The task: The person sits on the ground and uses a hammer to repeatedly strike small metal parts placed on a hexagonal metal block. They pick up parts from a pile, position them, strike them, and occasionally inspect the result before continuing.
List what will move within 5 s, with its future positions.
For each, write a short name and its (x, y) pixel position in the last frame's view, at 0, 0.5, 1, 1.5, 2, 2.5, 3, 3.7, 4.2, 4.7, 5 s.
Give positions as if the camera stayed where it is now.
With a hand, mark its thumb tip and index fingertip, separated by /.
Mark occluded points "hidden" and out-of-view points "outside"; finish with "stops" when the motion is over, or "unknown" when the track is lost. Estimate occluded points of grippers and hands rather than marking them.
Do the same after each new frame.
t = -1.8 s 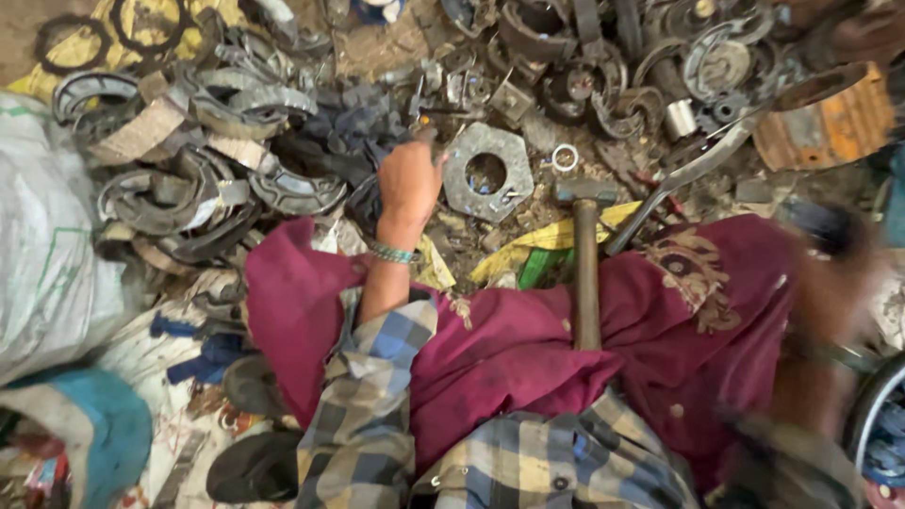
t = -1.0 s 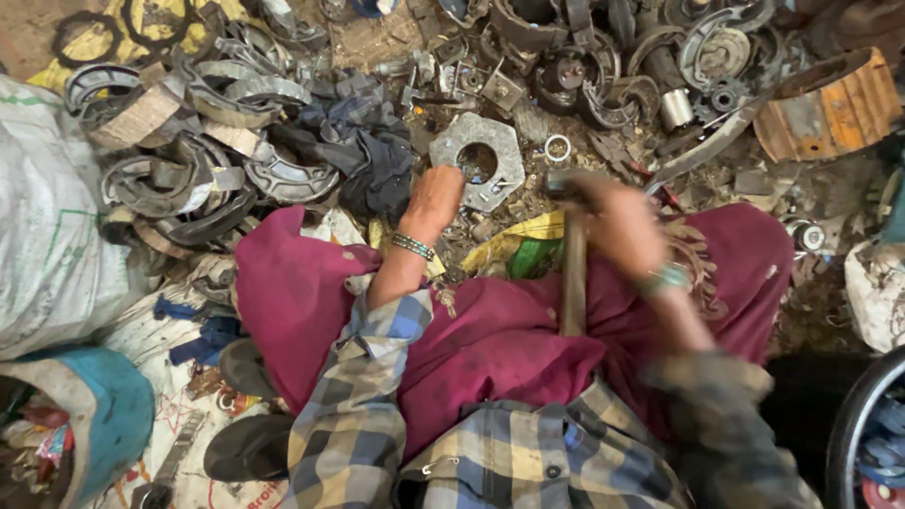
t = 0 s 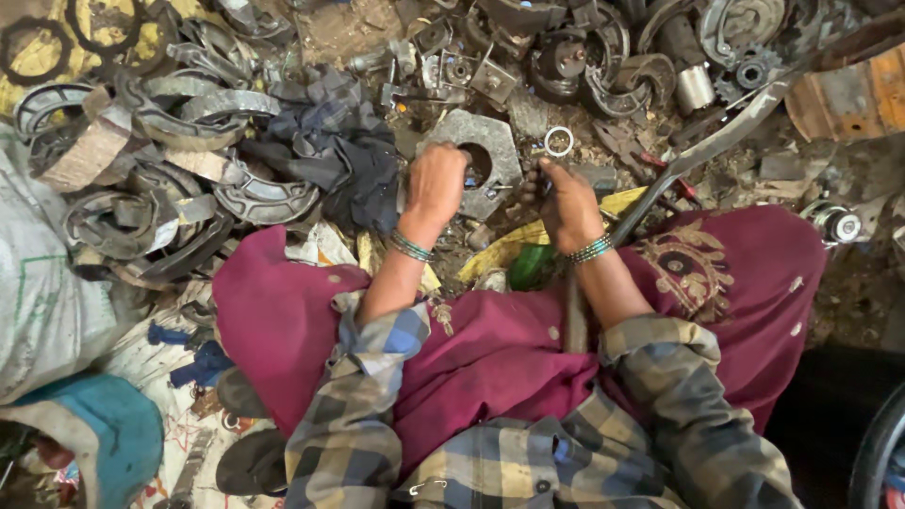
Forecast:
handful of blue plastic fragments: (546, 188) (537, 191) (537, 190) (524, 185) (552, 178) (552, 178) (541, 182) hidden hidden hidden hidden
left hand: (457, 164)/(459, 167) (462, 169)/(464, 171) (462, 166)/(463, 170) (499, 174)/(506, 160) (481, 193)/(479, 191) (481, 190)/(485, 181) (445, 157)/(446, 157) (467, 163)/(466, 167) (465, 154)/(467, 161) (465, 129)/(456, 131) (472, 124)/(464, 116)
right hand: (544, 161)/(536, 167) (533, 170)/(530, 165) (534, 170)/(529, 165) (532, 170)/(517, 169) (555, 157)/(545, 153) (553, 160)/(542, 156) (542, 163)/(530, 161) (530, 159)/(531, 155) (526, 151)/(522, 146) (559, 118)/(550, 116) (545, 95)/(546, 81)

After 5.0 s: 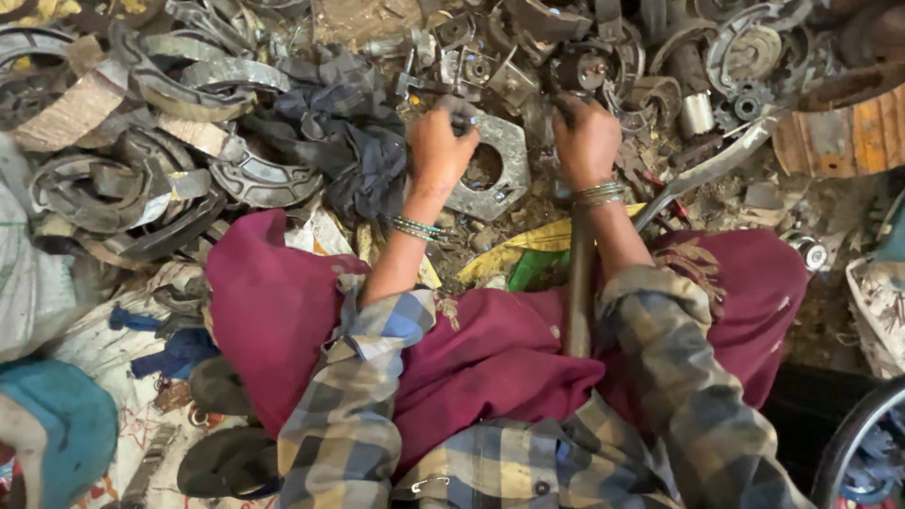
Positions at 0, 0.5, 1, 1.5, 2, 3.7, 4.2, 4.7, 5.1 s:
left hand: (476, 126)/(469, 117) (483, 122)/(474, 103) (522, 155)/(531, 139) (427, 134)/(419, 131) (424, 162)/(420, 164) (460, 201)/(456, 203) (450, 204)/(447, 201) (468, 218)/(470, 217) (506, 215)/(509, 205)
right hand: (552, 105)/(554, 91) (552, 103)/(553, 94) (552, 152)/(533, 155) (823, 301)/(838, 289) (829, 354)/(859, 355) (780, 317)/(785, 300) (572, 239)/(568, 213) (517, 239)/(515, 218) (517, 222)/(511, 211)

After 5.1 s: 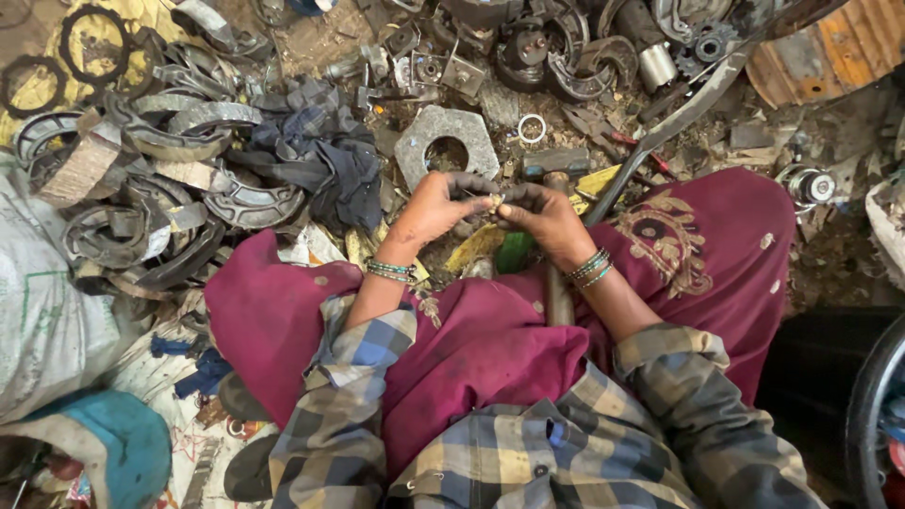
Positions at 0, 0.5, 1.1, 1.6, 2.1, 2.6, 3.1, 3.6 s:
wooden-handled hammer: (557, 222) (557, 222) (557, 217) (562, 215) (535, 224) (534, 231) (533, 231) (526, 233)
small brass-tipped metal part: (495, 202) (500, 197) (442, 171) (439, 173) (442, 162) (450, 163) (444, 166) (442, 167)
left hand: (491, 204)/(494, 193) (499, 214)/(506, 187) (452, 172)/(448, 161) (458, 174)/(451, 164) (448, 163)/(457, 150) (461, 162)/(463, 150) (447, 165)/(445, 157) (450, 169)/(448, 158)
right hand: (504, 209)/(498, 199) (510, 203)/(510, 192) (555, 193)/(563, 177) (540, 170)/(537, 177) (520, 210)/(525, 173) (516, 217)/(517, 180) (516, 213)/(517, 184) (513, 220)/(523, 169)

